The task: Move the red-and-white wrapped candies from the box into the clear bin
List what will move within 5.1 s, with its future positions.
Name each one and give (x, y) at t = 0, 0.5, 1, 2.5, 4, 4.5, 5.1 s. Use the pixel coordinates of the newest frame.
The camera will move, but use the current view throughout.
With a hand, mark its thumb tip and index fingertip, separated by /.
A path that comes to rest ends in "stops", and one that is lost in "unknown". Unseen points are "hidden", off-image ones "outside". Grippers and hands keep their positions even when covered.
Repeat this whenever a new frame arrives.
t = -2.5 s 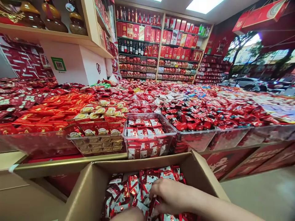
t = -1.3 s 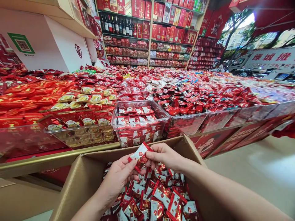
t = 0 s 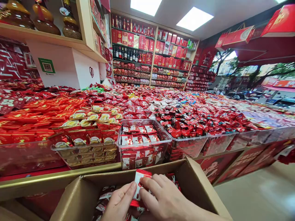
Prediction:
right hand: (141, 212)/(142, 194) (147, 126)/(145, 127) (145, 129)/(147, 130) (154, 191)/(156, 197) (153, 124)/(153, 125) unknown

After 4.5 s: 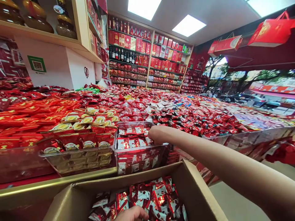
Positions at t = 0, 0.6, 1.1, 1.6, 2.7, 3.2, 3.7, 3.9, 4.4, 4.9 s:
red-and-white wrapped candy: hidden hidden hidden (156, 204) (154, 199) (145, 133) (126, 143) (126, 144) (126, 145) hidden

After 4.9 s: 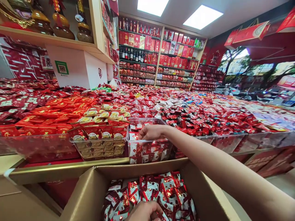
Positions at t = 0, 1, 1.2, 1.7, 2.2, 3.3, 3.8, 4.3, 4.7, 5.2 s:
red-and-white wrapped candy: hidden hidden hidden (153, 193) (153, 178) (153, 180) (160, 130) (150, 127) (150, 134) hidden
right hand: (139, 147)/(141, 145) (159, 165)/(158, 166) (161, 188)/(160, 190) (160, 197)/(156, 183) (159, 173)/(160, 175) (158, 179)/(157, 172) (164, 129)/(166, 125) (153, 133)/(153, 131) (154, 139)/(153, 138) (153, 140)/(154, 141)

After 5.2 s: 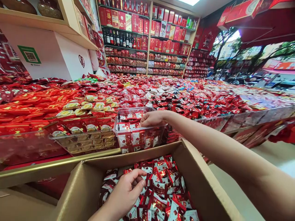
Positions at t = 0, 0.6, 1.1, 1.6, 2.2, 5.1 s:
left hand: (146, 180)/(149, 178) (139, 179)/(144, 176) (132, 171)/(136, 170) (135, 170)/(136, 162) (135, 162)/(138, 162) (142, 172)/(143, 171)
right hand: (142, 130)/(143, 130) (141, 119)/(145, 123) (159, 168)/(158, 170) (145, 170)/(145, 173) (142, 167)/(143, 174) unknown

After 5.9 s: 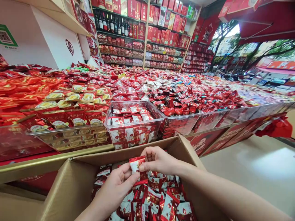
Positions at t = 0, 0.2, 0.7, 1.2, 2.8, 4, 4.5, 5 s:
red-and-white wrapped candy: (138, 169) (138, 171) (150, 99) (143, 109) hidden hidden hidden hidden
red-and-white wrapped candy: hidden hidden hidden hidden hidden hidden (148, 166) (135, 165)
left hand: (142, 171)/(146, 157) (142, 170)/(148, 160) (136, 168)/(139, 164) (140, 174)/(141, 171) (142, 180)/(143, 178) (137, 183)/(142, 176) (139, 175)/(141, 163) (131, 158)/(137, 156)
right hand: (142, 166)/(143, 158) (141, 171)/(142, 163) (157, 100)/(154, 98) (149, 117)/(147, 116) (153, 118)/(146, 121) (165, 164)/(162, 165) (152, 169)/(151, 165) (144, 162)/(146, 161)

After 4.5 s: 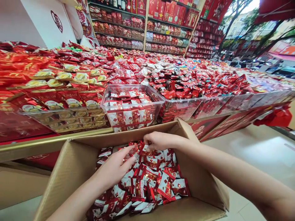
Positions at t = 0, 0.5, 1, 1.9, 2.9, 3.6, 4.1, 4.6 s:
red-and-white wrapped candy: (145, 149) (132, 147) (133, 150) (138, 150) (158, 83) hidden hidden hidden
left hand: (136, 157)/(138, 147) (127, 141)/(134, 139) (129, 143)/(131, 140) (132, 142)/(135, 137) (140, 98)/(141, 100) (141, 108)/(138, 108) stops
right hand: (148, 152)/(148, 149) (140, 143)/(142, 144) (136, 139)/(140, 143) (141, 138)/(144, 141) (168, 77)/(160, 78) (157, 99)/(150, 102) (155, 96)/(154, 96) (151, 93)/(150, 93)

